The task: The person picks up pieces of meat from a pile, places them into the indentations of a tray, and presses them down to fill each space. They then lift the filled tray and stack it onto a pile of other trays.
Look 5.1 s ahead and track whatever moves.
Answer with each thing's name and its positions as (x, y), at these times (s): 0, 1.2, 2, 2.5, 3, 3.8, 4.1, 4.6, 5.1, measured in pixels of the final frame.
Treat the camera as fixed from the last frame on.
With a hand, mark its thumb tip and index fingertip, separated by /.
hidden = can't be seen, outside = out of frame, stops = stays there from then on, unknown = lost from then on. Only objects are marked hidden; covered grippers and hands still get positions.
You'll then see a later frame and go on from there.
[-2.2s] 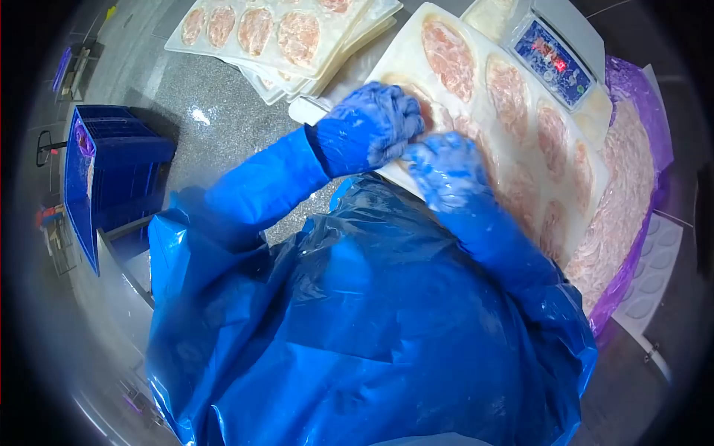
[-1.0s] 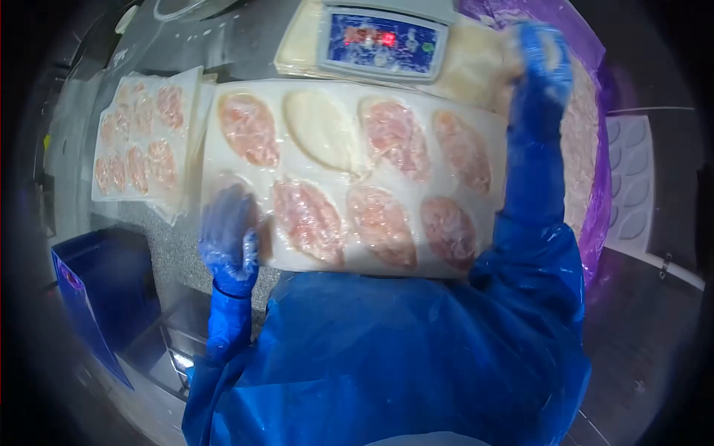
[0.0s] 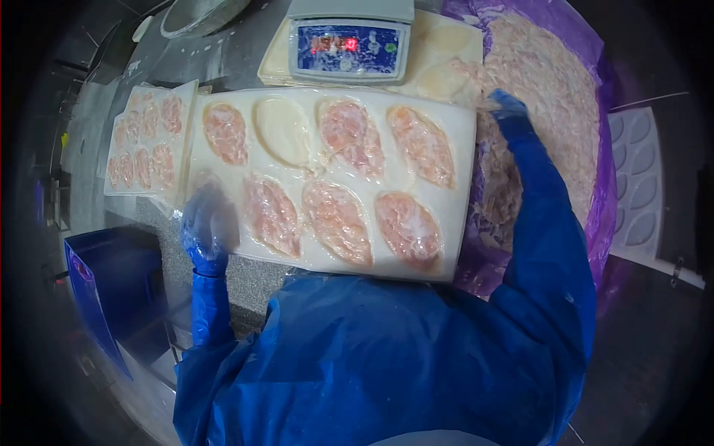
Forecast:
pale piece of raw chicken: (486, 101) (284, 127) (279, 121) stops
small piece of raw chicken: hidden hidden (481, 67) (355, 127) (322, 154) (316, 126) (293, 139) (302, 144) (302, 144)
left hand: (221, 212)/(215, 191) (256, 144)/(270, 121) (304, 175)/(301, 125) (332, 140)/(333, 100) (283, 181)/(283, 163) (232, 47)/(249, 26) (257, 176)/(273, 151) (259, 166)/(269, 132) (310, 148)/(298, 102)
right hand: (492, 101)/(490, 93) (314, 156)/(299, 138) (470, 67)/(472, 61) (357, 104)/(341, 92) (309, 174)/(308, 150) (309, 148)/(294, 130) (313, 182)/(285, 166) (304, 176)/(286, 146) (327, 177)/(315, 148)

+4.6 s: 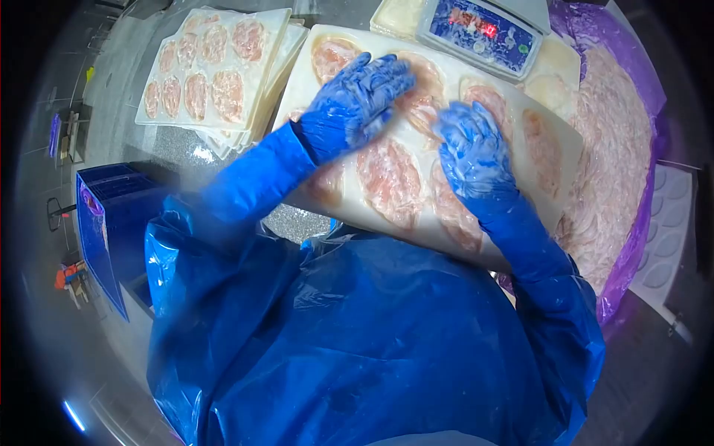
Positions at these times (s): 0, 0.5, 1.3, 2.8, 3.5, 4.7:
left hand: (392, 124)/(417, 90) (452, 122)/(455, 71) (470, 130)/(477, 84) (493, 292)/(526, 261) (462, 246)/(471, 190) (304, 151)/(280, 105)
right hand: (438, 149)/(428, 111) (468, 159)/(465, 125) (514, 147)/(513, 137) (520, 281)/(525, 262) (515, 233)/(526, 192) (573, 126)/(574, 119)

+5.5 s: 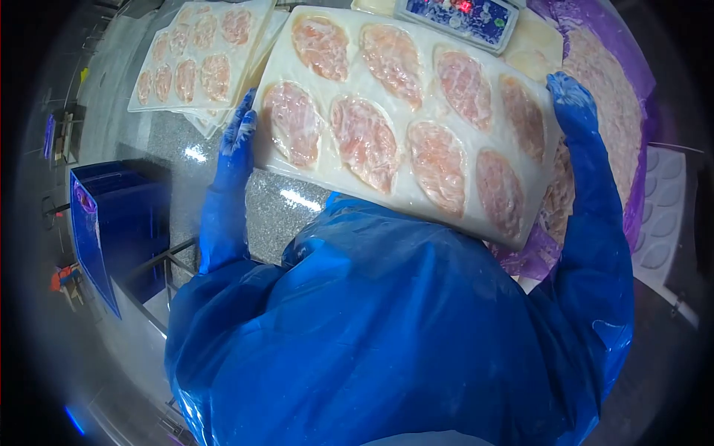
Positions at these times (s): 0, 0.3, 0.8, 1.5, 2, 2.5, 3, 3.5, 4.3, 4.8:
plastic tray with eight meat portions: (407, 117) (413, 117) outside outside (204, 27) (202, 50) (192, 56) stops
digital scale with blue panel: (463, 16) (463, 16) (463, 16) (463, 16) (463, 16) outside outside (531, 29) stops
handful of raw chicken pieces: hidden hidden hidden hidden hidden hidden hidden hidden (559, 157) (589, 152)
left hand: (249, 114)/(250, 92) (249, 111)/(250, 87) outside outside (159, 61)/(160, 55) (197, 16)/(195, 10) outside outside (553, 162)/(561, 153) (604, 160)/(617, 126)
right hand: (550, 86)/(552, 81) (567, 126)/(559, 120) (585, 63)/(574, 56) (580, 48)/(570, 45) (247, 37)/(237, 41) (475, 23)/(479, 20) (523, 5)/(516, 1) (589, 74)/(586, 65) (568, 150)/(584, 150) (585, 156)/(582, 132)

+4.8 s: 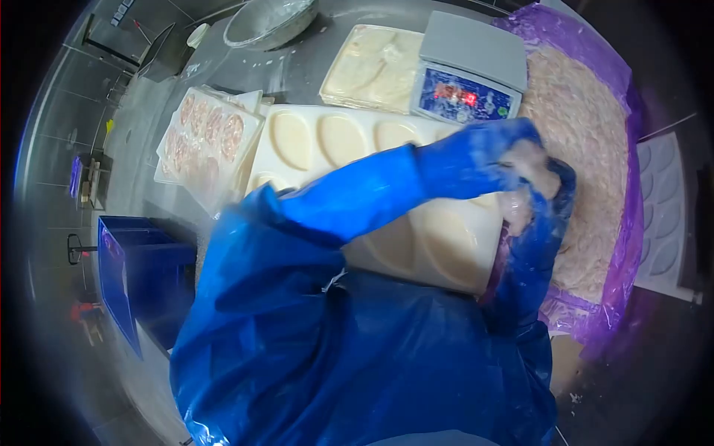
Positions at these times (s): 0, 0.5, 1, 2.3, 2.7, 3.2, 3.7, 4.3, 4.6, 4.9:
handful of raw chicken pieces: (527, 184) (386, 187) stops
pink piece of raw chicken: hidden hidden hidden (302, 149) (299, 142) (296, 140) stops
strip of raw chicken: hidden (444, 173) (444, 173) hidden hidden hidden hidden (443, 204) (452, 208) (465, 181)
left hand: (517, 190)/(535, 148) (343, 64)/(348, 59) (332, 93)/(330, 95) (281, 150)/(292, 130) (287, 140)/(291, 128) (272, 148)/(283, 142) (299, 143)/(296, 112) (427, 198)/(440, 179) (450, 195)/(459, 183) (467, 177)/(470, 171)
right hand: (534, 187)/(532, 163) (507, 164)/(503, 154) (460, 197)/(462, 181) (302, 163)/(307, 150) (291, 149)/(297, 135) (295, 170)/(287, 155) (334, 178)/(321, 160) (454, 215)/(463, 203) (459, 212)/(468, 203) (477, 189)/(486, 167)

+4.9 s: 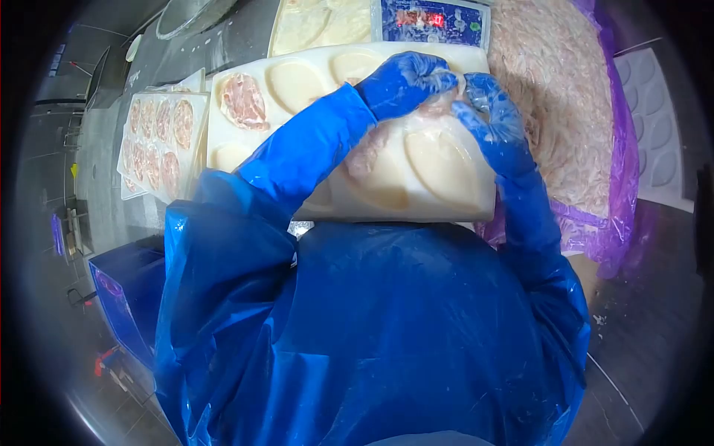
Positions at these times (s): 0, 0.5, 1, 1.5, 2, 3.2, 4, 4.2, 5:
handful of raw chicken pieces: (366, 151) (366, 151) (366, 151) (366, 151) (339, 150) (334, 162) stops
strip of raw chicken: (448, 95) (441, 74) (430, 82) stops
left hand: (449, 90)/(451, 84) (415, 96)/(432, 80) (349, 73)/(356, 61) (302, 179)/(306, 162) (324, 177)/(320, 166) (355, 126)/(370, 95) (316, 119)/(311, 102) (317, 112)/(312, 93) (281, 111)/(296, 87)
right hand: (463, 102)/(467, 78) (446, 137)/(447, 98) (422, 98)/(431, 49) (376, 166)/(377, 153) (352, 184)/(353, 161) (406, 43)/(399, 25) (327, 106)/(318, 84) (321, 103)/(318, 84) (310, 106)/(300, 70)

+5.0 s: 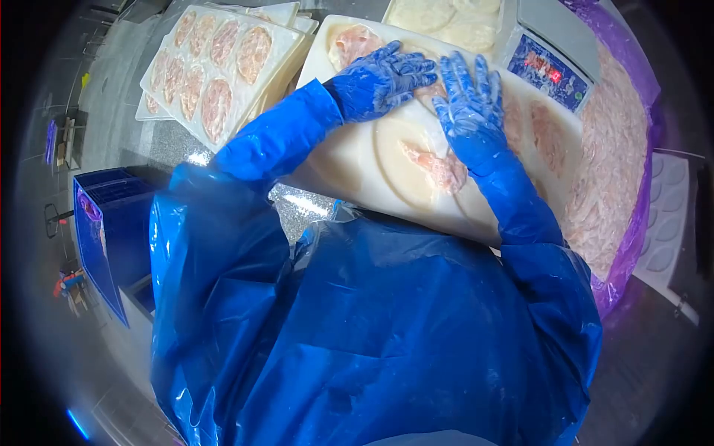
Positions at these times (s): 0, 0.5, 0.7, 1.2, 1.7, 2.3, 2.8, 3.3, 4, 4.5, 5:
handful of raw chicken pieces: (441, 169) (441, 169) (441, 169) (441, 169) (441, 169) (465, 191) (468, 118) (458, 108) (536, 131) stops
left hand: (404, 92)/(433, 77) (414, 91)/(434, 76) (392, 31)/(409, 21) (432, 82)/(442, 41) (475, 90)/(489, 48) (459, 193)/(459, 168) (438, 79)/(451, 60) (445, 116)/(451, 106) (474, 123)/(491, 83) (509, 135)/(507, 84) (475, 75)/(468, 29)
right hand: (436, 101)/(445, 62) (439, 106)/(446, 72) (414, 84)/(408, 57) (468, 170)/(468, 132) (511, 183)/(513, 160) (473, 188)/(475, 176) (484, 146)/(480, 126) (455, 122)/(463, 106) (482, 192)/(481, 183) (489, 203)/(486, 194) (489, 205)/(486, 196)

